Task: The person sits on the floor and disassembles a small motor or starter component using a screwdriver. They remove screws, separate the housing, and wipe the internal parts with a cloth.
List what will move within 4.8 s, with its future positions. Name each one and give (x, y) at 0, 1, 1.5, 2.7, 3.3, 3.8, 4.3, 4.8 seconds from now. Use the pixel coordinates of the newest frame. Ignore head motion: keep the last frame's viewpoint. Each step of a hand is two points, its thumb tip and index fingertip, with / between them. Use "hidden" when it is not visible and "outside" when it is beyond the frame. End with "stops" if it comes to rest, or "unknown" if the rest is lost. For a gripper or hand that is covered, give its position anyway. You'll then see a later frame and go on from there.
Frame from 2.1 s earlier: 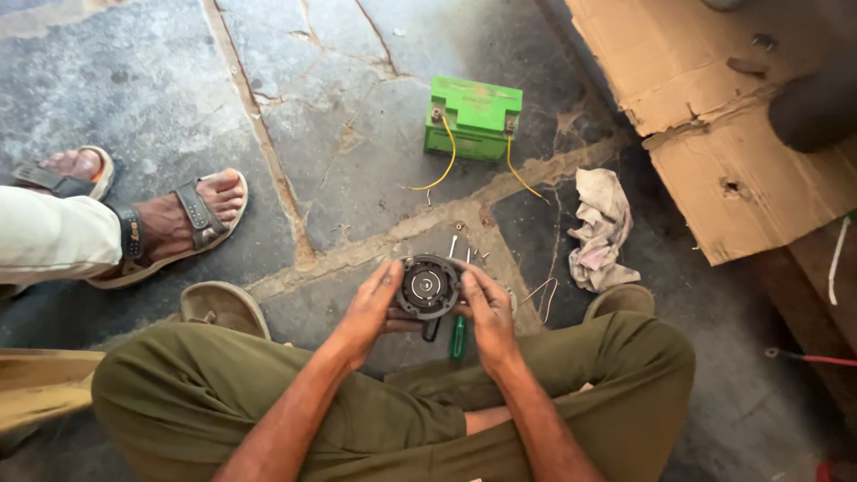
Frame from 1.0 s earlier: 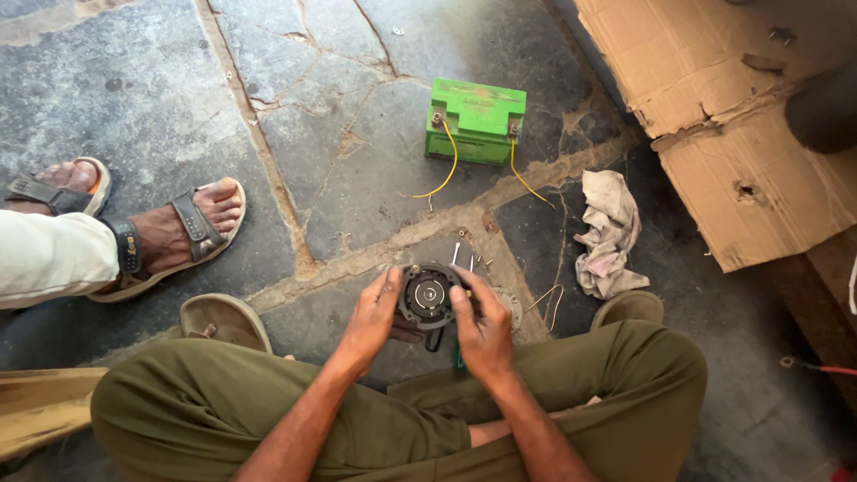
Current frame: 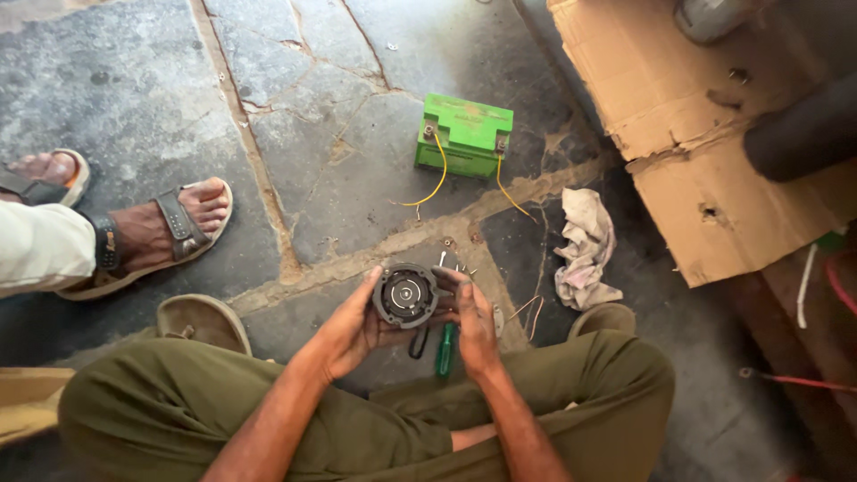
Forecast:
black round motor housing: (406, 296) (355, 251) (379, 254) (402, 265) (350, 246) (370, 250) (387, 264) (396, 267)
small silver metal disc: hidden hidden (388, 330) (388, 330) (386, 338) (422, 280) (416, 274) (396, 267)
left hand: (374, 268)/(413, 279) (313, 243)/(355, 238) (340, 245)/(363, 236) (365, 251)/(397, 251) (309, 246)/(352, 238) (330, 247)/(369, 242) (352, 250)/(390, 250) (359, 251)/(391, 253)
right hand: (469, 286)/(441, 271) (384, 329)/(367, 301) (428, 274)/(429, 261) (413, 279)/(421, 263) (392, 347)/(395, 327) (430, 282)/(435, 264) (417, 293)/(425, 257) (400, 285)/(405, 250)

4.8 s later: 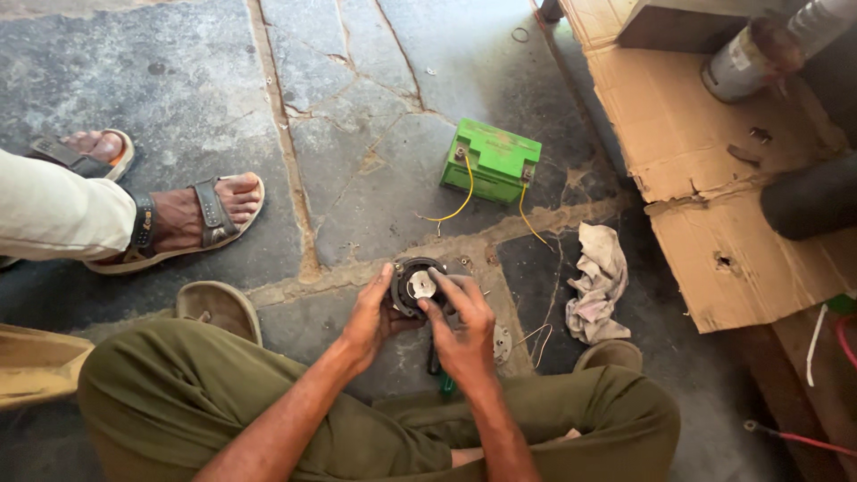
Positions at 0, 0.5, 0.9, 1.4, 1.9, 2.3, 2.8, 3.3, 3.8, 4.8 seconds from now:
black round motor housing: (418, 285) (416, 286) (412, 291) (406, 285) (399, 270) (403, 273) (403, 274) (400, 275) (395, 276) (408, 282)
small silver metal disc: (422, 285) (419, 285) (423, 291) (407, 286) (400, 267) (404, 270) (406, 269) (402, 272) (397, 273) (413, 279)
round gray ribbed cover plate: (501, 343) (501, 343) (501, 343) (501, 343) (501, 343) (486, 339) (483, 339) (485, 304) (474, 326) (503, 297)
left hand: (385, 266)/(414, 271) (383, 265)/(413, 270) (385, 270)/(413, 274) (373, 268)/(410, 273) (365, 256)/(408, 265) (368, 259)/(409, 267) (367, 260)/(409, 271) (364, 262)/(409, 273) (361, 261)/(408, 271) (375, 266)/(415, 279)
right hand: (423, 303)/(432, 269) (423, 303)/(433, 273) (425, 314)/(433, 278) (416, 306)/(441, 275) (515, 312)/(526, 302) (482, 356)/(498, 319) (485, 344)/(493, 318) (484, 319)/(491, 294) (532, 312)/(532, 293) (504, 305)/(512, 287)

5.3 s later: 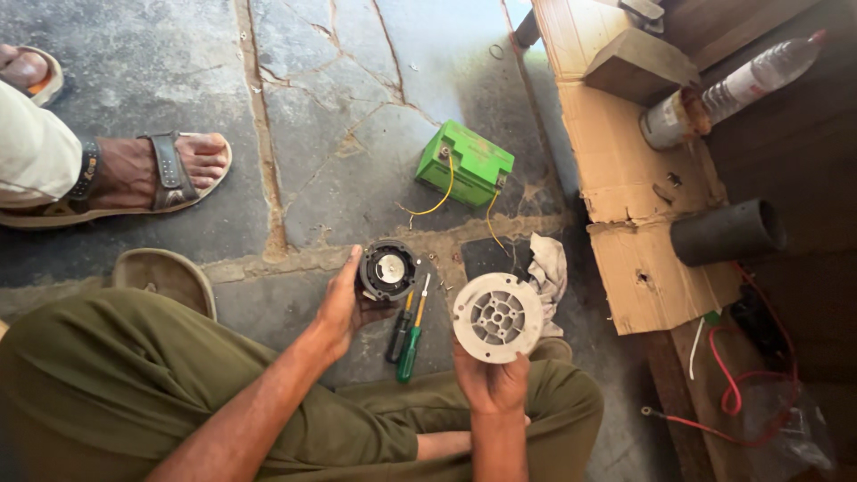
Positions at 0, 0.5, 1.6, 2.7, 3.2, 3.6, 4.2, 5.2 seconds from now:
black round motor housing: (387, 270) (387, 272) (396, 270) (405, 264) stops
small silver metal disc: (390, 269) (390, 270) (399, 264) (407, 262) stops
round gray ribbed cover plate: (497, 317) (465, 302) (479, 292) (428, 333) (388, 342) (449, 318) (453, 318) hidden
green-handled screwdriver: (415, 329) (415, 329) (415, 329) (415, 329) (416, 324) (532, 325) (589, 287) (462, 358)
dirty white cloth: (548, 277) (548, 277) (548, 277) (548, 277) (548, 277) (548, 277) (553, 279) (487, 312)
left hand: (355, 249)/(391, 268) (354, 249)/(390, 270) (343, 241)/(395, 279) (401, 304)/(444, 313) (358, 311)/(399, 321) (423, 285)/(459, 299) (431, 286)/(464, 301) (439, 283)/(477, 293)
right hand: (513, 339)/(505, 298) (475, 311)/(479, 279) (484, 299)/(493, 283) (463, 309)/(457, 309) (407, 361)/(421, 314) (516, 349)/(526, 343) (563, 297)/(578, 302) (464, 399)/(466, 365)

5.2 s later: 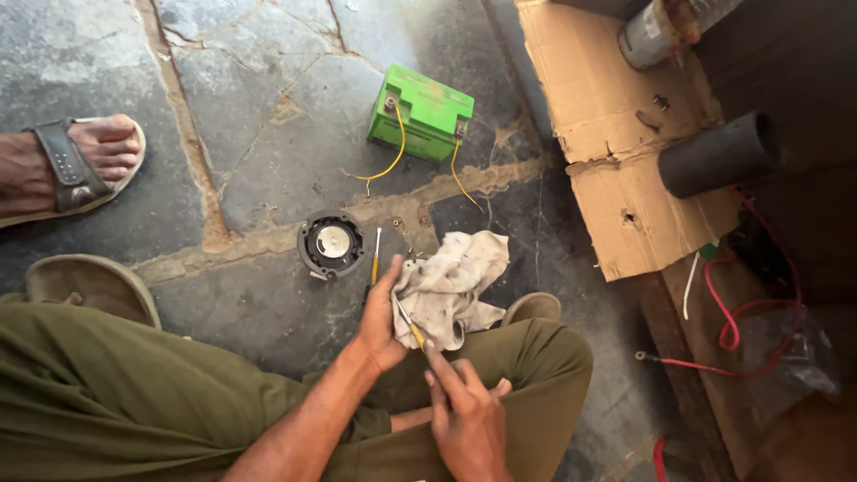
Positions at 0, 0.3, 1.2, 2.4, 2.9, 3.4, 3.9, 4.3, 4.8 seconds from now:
green-handled screwdriver: (422, 343) (420, 352) (420, 329) (399, 357) (418, 342) (427, 332) (419, 372) (451, 342) (444, 323)
left hand: (395, 260)/(439, 266) (377, 259)/(432, 261) (389, 267)/(433, 267) (386, 258)/(406, 255) (381, 267)/(408, 258) (386, 276)/(414, 268) (363, 269)/(409, 263) (365, 268)/(411, 261) (387, 276)/(419, 268)
right hand: (433, 383)/(431, 347) (422, 390)/(422, 354) (424, 365)/(423, 332) (402, 390)/(400, 355) (418, 368)/(420, 333) (425, 363)/(430, 331) (424, 405)/(425, 368) (455, 365)/(459, 341) (436, 357)/(440, 330)

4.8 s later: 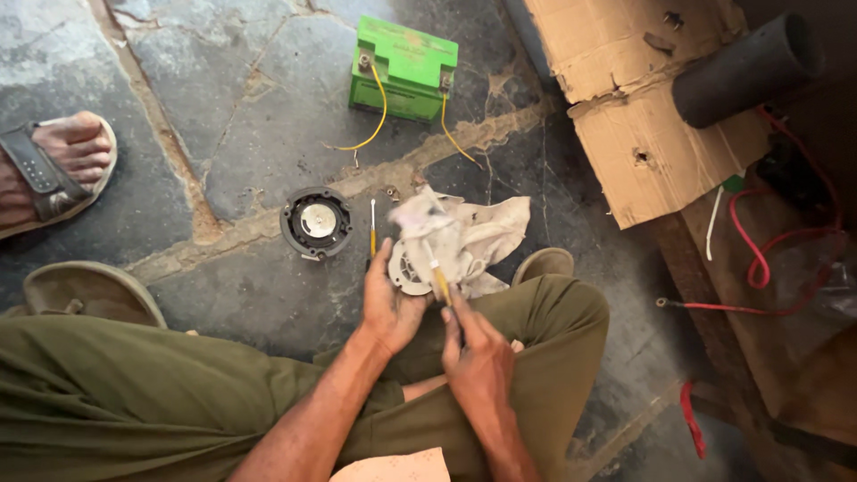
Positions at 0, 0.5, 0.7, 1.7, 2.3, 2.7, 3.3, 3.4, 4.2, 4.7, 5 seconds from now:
round gray ribbed cover plate: (410, 268) (409, 287) hidden hidden hidden hidden hidden hidden hidden hidden hidden
green-handled screwdriver: (445, 289) (443, 282) (438, 281) (448, 290) (434, 306) (425, 316) (448, 314) (432, 322) (425, 305) (414, 314) (410, 318)
dirty white cloth: (459, 238) (454, 232) (442, 253) (406, 250) (456, 307) (413, 247) (418, 246) (415, 258) (410, 257) stops
left hand: (387, 244)/(420, 233) (384, 246)/(415, 234) (380, 244)/(410, 232) (366, 240)/(395, 219) (364, 224)/(392, 206) (371, 237)/(401, 220) (369, 243)/(398, 220) (364, 245)/(396, 223) (381, 254)/(406, 234) stops
right hand: (444, 323)/(446, 296) (447, 324)/(442, 292) (442, 331)/(436, 295) (454, 316)/(453, 280) (433, 319)/(433, 289) (448, 350)/(442, 312) (459, 355)/(450, 316) (451, 355)/(442, 316) (437, 330)/(430, 294) (429, 337)/(427, 305) (427, 342)/(427, 310)

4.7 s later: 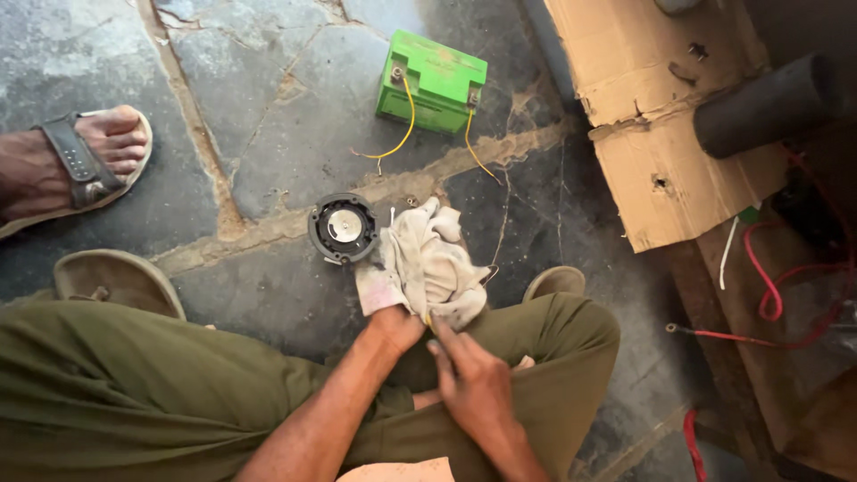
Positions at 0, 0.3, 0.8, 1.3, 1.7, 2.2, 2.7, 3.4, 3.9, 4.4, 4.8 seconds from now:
round gray ribbed cover plate: hidden hidden hidden hidden hidden (431, 259) (416, 256) (408, 256) (419, 279) hidden hidden
green-handled screwdriver: (430, 321) (426, 325) (439, 310) (480, 286) (471, 286) (570, 254) (521, 251) (434, 290) (440, 286) (426, 292) (431, 296)
dirty white cloth: (424, 262) (425, 264) (424, 258) (430, 267) (423, 261) (586, 227) (482, 237) (457, 238) stops
left hand: (394, 256)/(428, 242) (400, 257)/(426, 243) (400, 253)/(435, 247) (440, 274)/(442, 246) (417, 249)/(436, 235) (400, 234)/(437, 229) (387, 225)/(426, 228) (385, 233)/(427, 230) (408, 239)/(438, 237) stops
right hand: (443, 346)/(444, 313) (441, 350)/(443, 318) (448, 338)/(448, 303) (478, 305)/(484, 291) (447, 282)/(463, 268) (543, 233)/(572, 227) (497, 247)/(529, 218) (435, 306)/(465, 236) (435, 305)/(454, 237) (430, 308)/(446, 244) (434, 307)/(449, 242)

